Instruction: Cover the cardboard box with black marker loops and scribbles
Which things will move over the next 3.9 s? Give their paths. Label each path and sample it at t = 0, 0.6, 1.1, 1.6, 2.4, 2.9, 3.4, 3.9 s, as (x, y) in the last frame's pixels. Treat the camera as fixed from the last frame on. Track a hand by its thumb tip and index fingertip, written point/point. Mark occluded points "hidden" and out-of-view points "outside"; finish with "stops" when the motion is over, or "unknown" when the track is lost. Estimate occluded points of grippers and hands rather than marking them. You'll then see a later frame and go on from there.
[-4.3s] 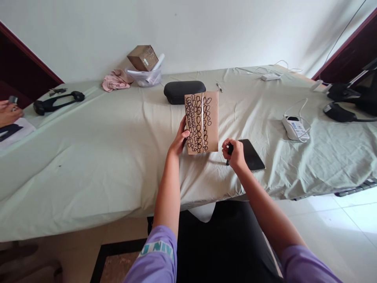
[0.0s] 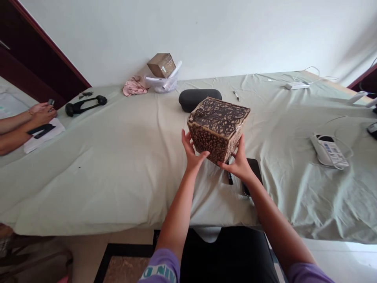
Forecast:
cardboard box with black scribbles: (217, 130) (216, 139) (213, 141) (212, 137) (208, 138) (206, 137) (203, 134) (208, 134)
left hand: (208, 153)/(184, 128) (198, 156)/(198, 135) (195, 149)/(192, 128) (205, 151)/(198, 134) (198, 147)/(193, 136) (196, 146)/(193, 136) (190, 142)/(193, 137) (192, 144)/(199, 140)

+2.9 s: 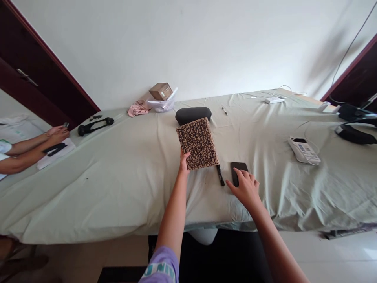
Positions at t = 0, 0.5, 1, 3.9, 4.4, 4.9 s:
cardboard box with black scribbles: (198, 145) (195, 142) (198, 141) (199, 146) (196, 135) (196, 134)
right hand: (228, 179)/(234, 170) (232, 174)/(239, 166) (203, 172)/(225, 142) (210, 146)/(210, 149) (201, 162)/(215, 134) (215, 148)/(212, 140)

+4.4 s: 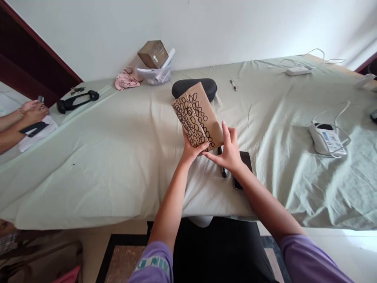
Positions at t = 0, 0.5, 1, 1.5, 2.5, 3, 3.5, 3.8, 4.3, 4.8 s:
cardboard box with black scribbles: (197, 118) (196, 116) (211, 124) (199, 121) (196, 132) (200, 131) (203, 129) (198, 123) (199, 123) (189, 123)
left hand: (207, 142)/(185, 121) (197, 137)/(185, 123) (190, 134)/(188, 123) (193, 141)/(191, 131) (178, 140)/(187, 133) unknown
right hand: (201, 152)/(222, 117) (221, 136)/(217, 125) (231, 126)/(220, 125) (208, 157)/(224, 120) (216, 143)/(211, 129) (209, 149)/(214, 127) unknown

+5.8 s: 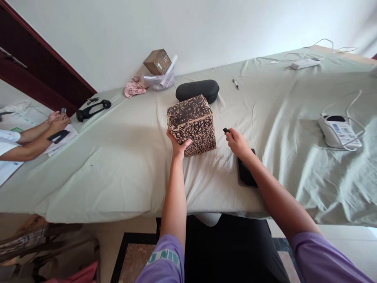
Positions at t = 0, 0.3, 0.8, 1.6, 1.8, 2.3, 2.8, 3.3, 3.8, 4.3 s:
cardboard box with black scribbles: (191, 125) (195, 126) (196, 126) (200, 127) (205, 128) (203, 129) (205, 129) (205, 129) (206, 126) (204, 126)
black marker: (228, 133) (227, 134) (226, 135) (287, 73) (237, 90) (205, 110) (202, 116) (206, 117) (249, 92) (250, 153)
left hand: (190, 141)/(171, 125) (194, 141)/(174, 125) (195, 142)/(176, 127) (198, 143)/(178, 126) (202, 148)/(181, 126) (206, 149)/(186, 125) (206, 149)/(186, 125) (207, 149)/(186, 125) (204, 145)/(184, 125) (202, 142)/(183, 122)
right hand: (226, 133)/(226, 136) (225, 135)/(224, 138) (221, 136)/(220, 134) (252, 97)/(241, 102) (232, 80)/(221, 93) (197, 122)/(200, 123) (195, 125)/(196, 124) (196, 124)/(199, 124) (245, 90)/(246, 88) (252, 160)/(245, 149)

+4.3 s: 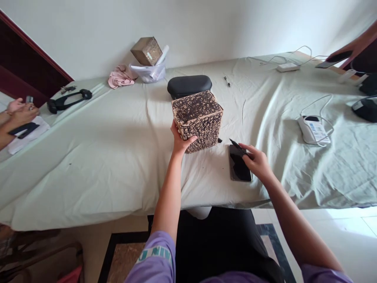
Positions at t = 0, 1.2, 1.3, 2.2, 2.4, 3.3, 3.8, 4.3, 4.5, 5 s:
black marker: (242, 149) (225, 136) (227, 133) (225, 133) (218, 145) stops
left hand: (196, 138)/(176, 118) (195, 137)/(176, 117) (195, 137)/(176, 117) (195, 138)/(176, 118) (193, 138)/(176, 117) (181, 125)/(180, 118) (194, 143)/(175, 114) (199, 145)/(175, 115) (197, 145)/(175, 116) (186, 138)/(167, 116)
right hand: (242, 156)/(236, 145) (222, 128)/(220, 130) (225, 124)/(223, 127) (231, 118)/(222, 130) (220, 127)/(218, 128) (210, 143)/(209, 120) (209, 143)/(209, 124) (210, 145)/(209, 134) (210, 145)/(209, 131) (232, 143)/(237, 137)

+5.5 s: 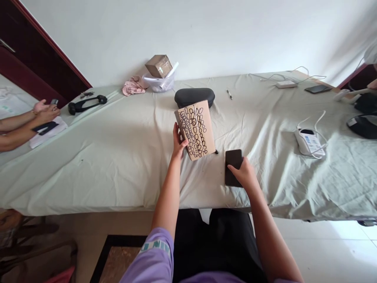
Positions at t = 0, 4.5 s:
black smartphone: (234, 167) (238, 159)
left hand: (187, 142)/(176, 122) (181, 150)/(182, 137)
right hand: (228, 165)/(236, 160) (206, 155)/(204, 127)

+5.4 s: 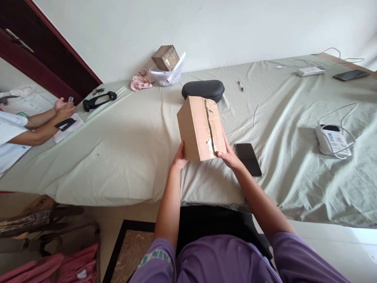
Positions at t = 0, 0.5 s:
cardboard box with black scribbles: (201, 129) (195, 137)
left hand: (184, 138)/(193, 140) (198, 161)/(195, 147)
right hand: (216, 151)/(214, 129) (209, 171)/(215, 149)

